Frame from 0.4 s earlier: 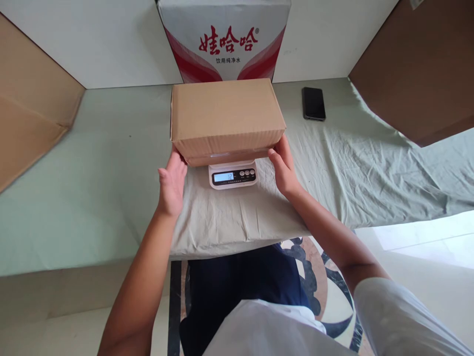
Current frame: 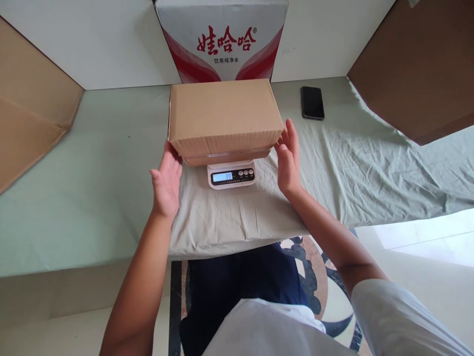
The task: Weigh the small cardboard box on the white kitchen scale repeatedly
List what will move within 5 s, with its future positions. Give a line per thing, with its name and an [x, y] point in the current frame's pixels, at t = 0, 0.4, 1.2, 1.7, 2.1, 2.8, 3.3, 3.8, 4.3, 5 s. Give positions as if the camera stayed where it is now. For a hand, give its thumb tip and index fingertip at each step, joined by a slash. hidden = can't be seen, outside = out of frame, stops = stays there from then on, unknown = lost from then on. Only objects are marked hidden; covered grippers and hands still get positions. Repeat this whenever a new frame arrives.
left hand: [146, 171]/[179, 136] [113, 172]/[150, 136] [110, 170]/[148, 136] [105, 172]/[147, 136] [104, 172]/[147, 136] [111, 173]/[147, 136] [113, 172]/[148, 136] [146, 173]/[161, 137] [162, 173]/[176, 138] [172, 175]/[188, 141]
right hand: [281, 148]/[282, 116] [292, 134]/[284, 132] [292, 131]/[284, 139] [290, 131]/[283, 140] [289, 132]/[283, 140] [288, 132]/[283, 140] [289, 131]/[283, 140] [289, 134]/[281, 131] [285, 134]/[277, 130] [274, 144]/[265, 133]

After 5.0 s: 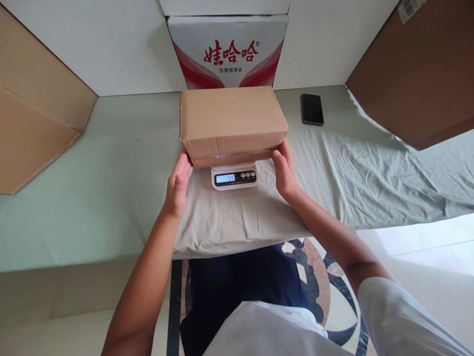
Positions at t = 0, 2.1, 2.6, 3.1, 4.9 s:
small brown cardboard box: [233, 125] [219, 74] [232, 119] [230, 127] [229, 126]
left hand: [179, 175]/[193, 144] [157, 97]/[190, 91] [165, 158]/[204, 142] [170, 164]/[200, 144] [155, 138]/[152, 125]
right hand: [274, 147]/[266, 137] [253, 101]/[261, 76] [266, 160]/[269, 130] [264, 162]/[267, 132] [283, 123]/[273, 119]

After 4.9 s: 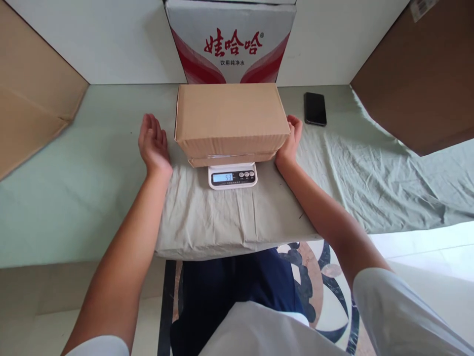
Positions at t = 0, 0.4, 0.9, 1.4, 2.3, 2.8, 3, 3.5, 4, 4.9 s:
small brown cardboard box: [231, 124] [231, 124] [231, 124] [231, 124] [231, 124] [231, 124] [231, 124] [231, 125] [230, 70] [226, 99]
left hand: [152, 134]/[149, 120] [148, 121]/[157, 120] [147, 124]/[159, 118] [146, 123]/[159, 118] [151, 122]/[164, 118] [163, 142]/[172, 123] [176, 161]/[166, 122] [184, 158]/[179, 130] [186, 134]/[188, 111] [194, 114]/[198, 109]

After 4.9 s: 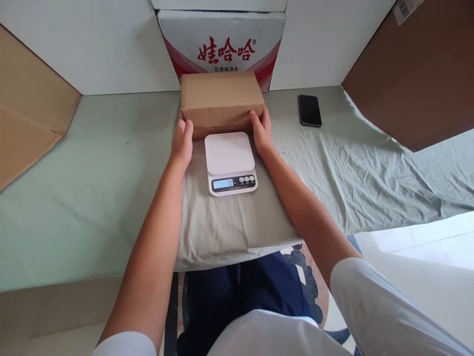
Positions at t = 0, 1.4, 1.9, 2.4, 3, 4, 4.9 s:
small brown cardboard box: [221, 103] [221, 103] [221, 104] [221, 104] [216, 96] [226, 128] [228, 130]
left hand: [190, 120]/[193, 114] [201, 127]/[190, 117] [200, 126]/[193, 117] unknown
right hand: [251, 110]/[249, 102] [251, 113]/[251, 108] [251, 112]/[251, 108] [251, 111]/[250, 107] [251, 102]/[249, 87] [262, 158]/[274, 118] [263, 160]/[277, 121]

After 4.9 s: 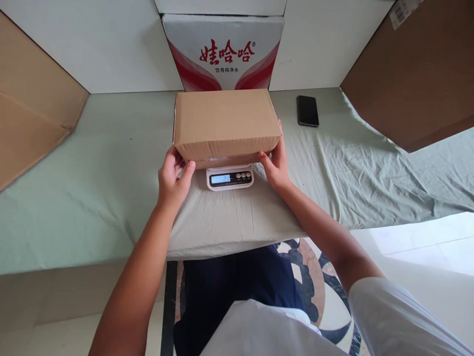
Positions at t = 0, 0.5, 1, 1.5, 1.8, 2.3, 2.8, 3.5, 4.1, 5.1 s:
small brown cardboard box: [227, 128] [227, 127] [227, 128] [227, 128] [227, 128] [227, 128] [227, 128] [227, 128] [227, 128] [225, 80]
left hand: [194, 163]/[186, 144] [191, 161]/[177, 141] [153, 150]/[145, 137] [154, 146]/[150, 137] [155, 145]/[152, 138] [157, 146]/[160, 138] [158, 146]/[161, 138] [157, 145]/[163, 138] [170, 154]/[174, 138] [179, 106]/[189, 113]
right hand: [259, 157]/[274, 120] [264, 156]/[278, 118] [282, 143]/[286, 148] [277, 145]/[280, 148] [276, 147]/[279, 148] [274, 143]/[281, 151] [274, 147]/[280, 151] [273, 144]/[276, 146] [290, 134]/[277, 122] [248, 114]/[267, 81]

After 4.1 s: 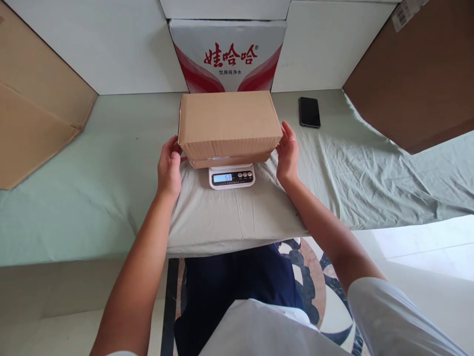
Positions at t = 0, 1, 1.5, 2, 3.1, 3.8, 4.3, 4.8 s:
small brown cardboard box: [230, 129] [229, 82] [228, 103] [228, 103] [228, 94] [226, 120] [235, 127] [234, 129]
left hand: [174, 153]/[178, 138] [184, 107]/[193, 114] [193, 119]/[201, 113] [172, 105]/[198, 105] [183, 117]/[193, 113] [172, 153]/[173, 149] [198, 155]/[183, 147] [199, 155]/[184, 146]
right hand: [291, 135]/[279, 123] [250, 115]/[269, 83] [245, 119]/[256, 102] [245, 118]/[255, 102] [251, 116]/[255, 103] [254, 156]/[268, 129] [257, 159]/[272, 125] [256, 157]/[267, 132]

